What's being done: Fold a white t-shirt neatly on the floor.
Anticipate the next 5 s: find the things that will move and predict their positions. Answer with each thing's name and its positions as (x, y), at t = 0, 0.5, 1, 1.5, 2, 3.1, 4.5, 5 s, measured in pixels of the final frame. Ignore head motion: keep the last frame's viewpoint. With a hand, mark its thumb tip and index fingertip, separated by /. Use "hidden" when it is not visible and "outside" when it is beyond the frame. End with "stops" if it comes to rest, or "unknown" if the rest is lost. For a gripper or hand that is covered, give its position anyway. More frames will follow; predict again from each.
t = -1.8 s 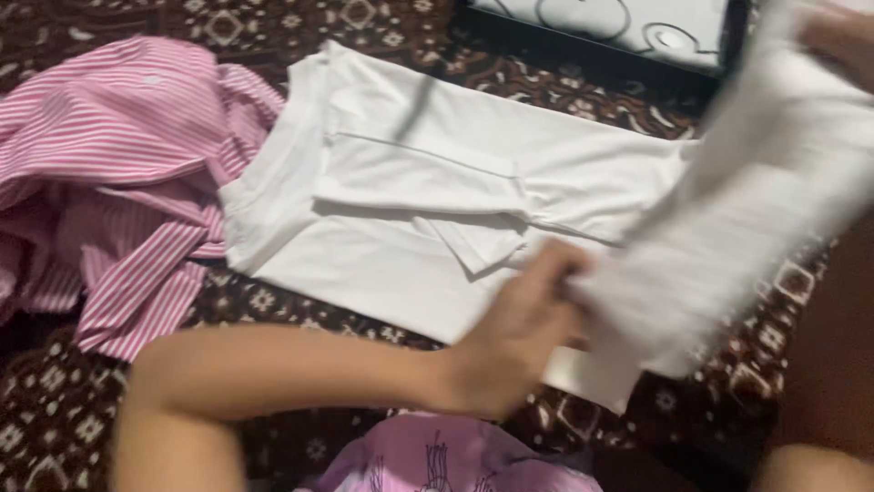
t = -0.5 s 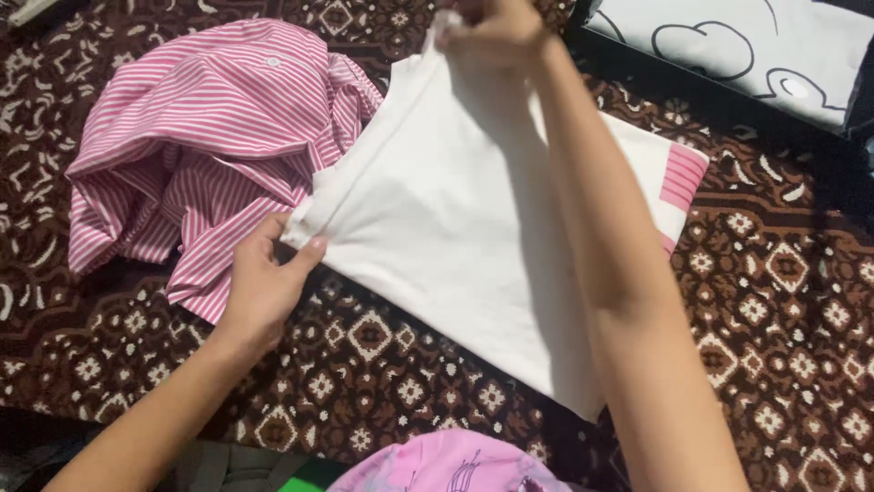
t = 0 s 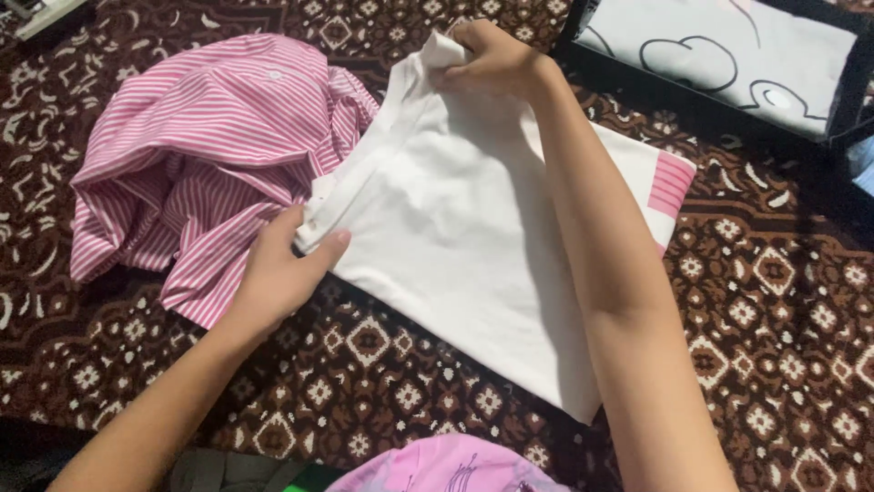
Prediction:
white t-shirt with pink print: (494, 225) (553, 131) (724, 271) (641, 301) (658, 297) (662, 290) (654, 292) (654, 292)
left hand: (346, 237)/(334, 221) (393, 126)/(386, 101) (609, 17)/(602, 20) (589, 118)/(548, 120) (608, 91)/(591, 102) (607, 112)/(579, 95) (624, 167)/(631, 112) (703, 355)/(718, 306)

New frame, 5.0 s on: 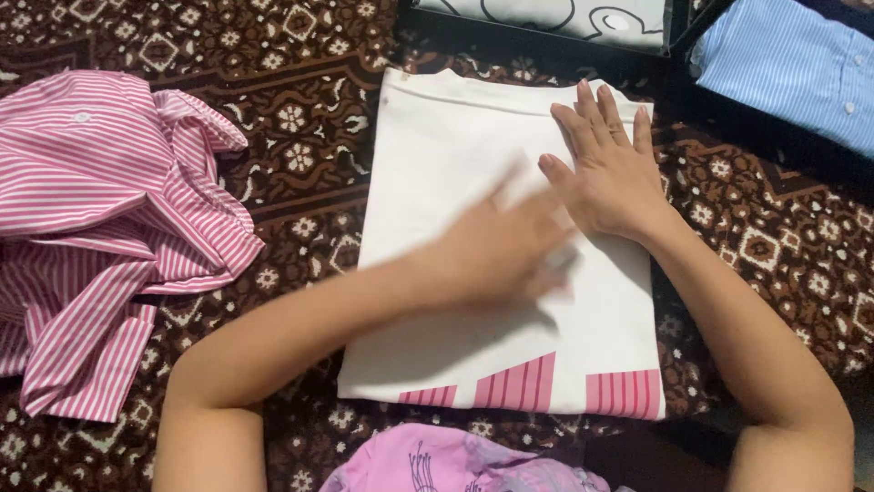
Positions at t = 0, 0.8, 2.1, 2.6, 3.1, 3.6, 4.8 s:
left hand: (562, 290)/(569, 238) (588, 461)/(639, 395) (480, 431)/(520, 365) (474, 430)/(516, 364) (475, 428)/(517, 366) (471, 425)/(516, 361) (465, 455)/(515, 369)
right hand: (545, 164)/(560, 106) (545, 164)/(560, 109) (430, 276)/(394, 211) (389, 255)/(386, 152) (428, 136)/(441, 59) (494, 242)/(473, 152) (561, 152)/(584, 94)

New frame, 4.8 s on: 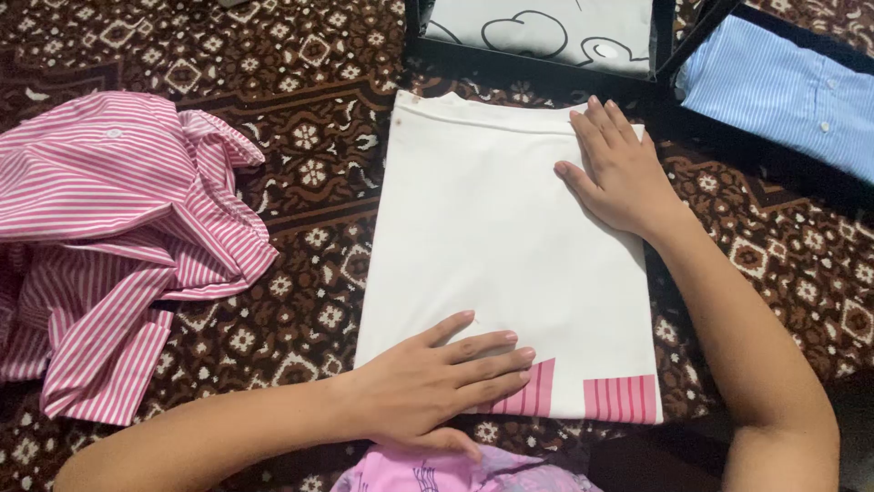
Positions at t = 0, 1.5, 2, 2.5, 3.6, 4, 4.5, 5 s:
left hand: (479, 458)/(524, 372) (379, 73)/(370, 57) outside outside (413, 102)/(383, 74) (404, 91)/(388, 95) (398, 84)/(382, 63) (465, 177)/(464, 114)
right hand: (560, 168)/(579, 115) (623, 127)/(647, 114) (622, 130)/(637, 115) (629, 130)/(645, 112) (624, 128)/(641, 116) (630, 119)/(643, 112) (629, 120)/(649, 105) (535, 193)/(543, 130)

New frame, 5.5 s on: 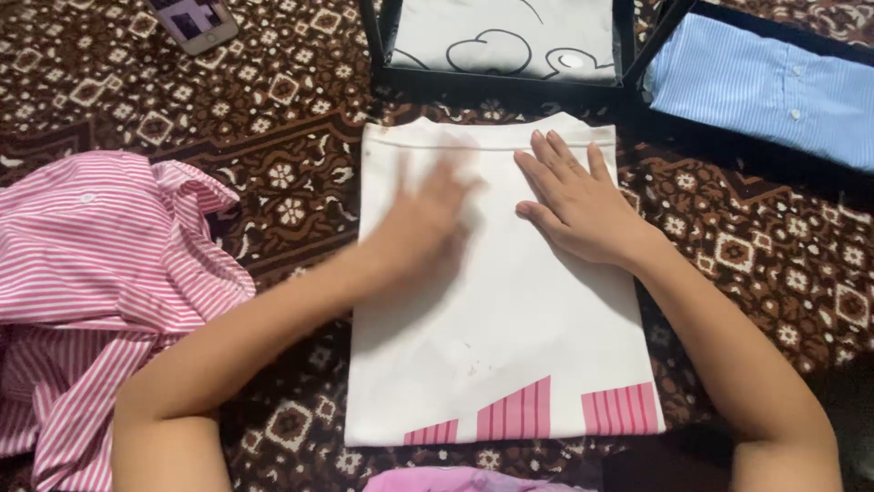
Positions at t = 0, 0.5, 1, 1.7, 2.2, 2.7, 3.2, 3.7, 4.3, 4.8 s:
left hand: (464, 230)/(479, 180) (589, 476)/(633, 372) (613, 464)/(655, 370) outside/(605, 425) outside/(574, 429) outside/(578, 427) outside/(579, 467) (489, 264)/(487, 200) (401, 170)/(397, 120) (477, 245)/(469, 181)
right hand: (521, 206)/(521, 149) (522, 204)/(522, 149) (520, 207)/(520, 152) (515, 203)/(514, 151) (515, 205)/(514, 152) (478, 272)/(448, 223) (489, 206)/(469, 164) (516, 202)/(508, 147) (536, 184)/(530, 133) (468, 267)/(490, 182)

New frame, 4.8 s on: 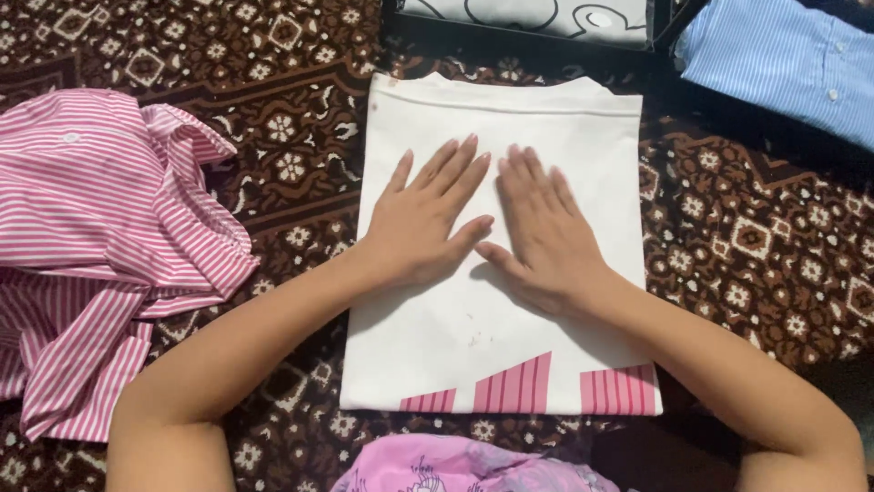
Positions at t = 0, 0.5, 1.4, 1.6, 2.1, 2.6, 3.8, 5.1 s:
white t-shirt with pink print: (500, 247) (500, 247) (500, 247) (500, 247) (492, 267) (499, 265) (506, 167) (504, 171)
left hand: (489, 229)/(484, 161) (413, 204)/(388, 138) (458, 356)/(447, 265) (416, 361)/(400, 271) (369, 428)/(377, 403) (334, 382)/(345, 371) (381, 88)/(361, 85) (417, 120)/(388, 73)
right hand: (479, 250)/(507, 164) (570, 231)/(618, 167) (503, 422)/(567, 311) (531, 423)/(596, 317) (605, 449)/(622, 408) (680, 408)/(682, 379) (627, 97)/(642, 104) (536, 161)/(568, 106)

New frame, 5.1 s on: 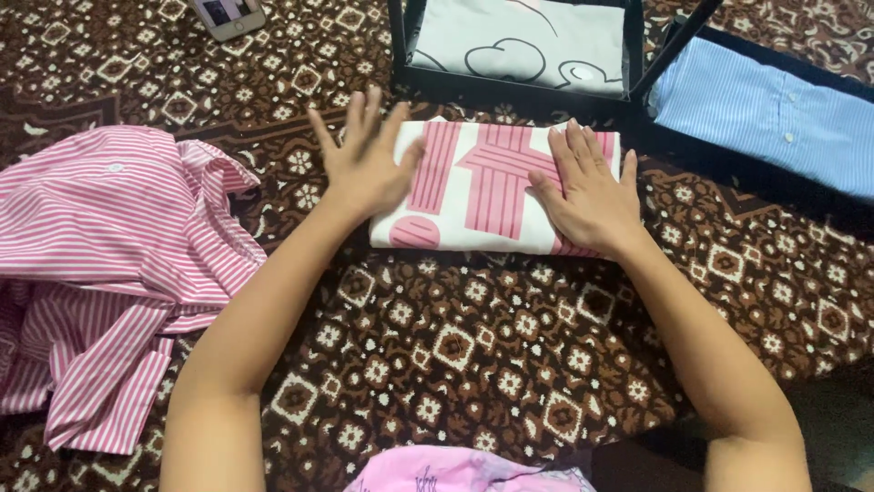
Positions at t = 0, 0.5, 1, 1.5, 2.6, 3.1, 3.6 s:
white t-shirt with pink print: (501, 187) (501, 187) (500, 185) (501, 181) (535, 15) (534, 11) (525, 17)
left hand: (423, 141)/(398, 101) (398, 121)/(390, 111) (396, 119)/(371, 96) (416, 138)/(377, 124) unknown
right hand: (530, 178)/(559, 131) (530, 180)/(556, 132) (529, 182)/(554, 136) (590, 146)/(630, 157) outside outside (511, 1)/outside

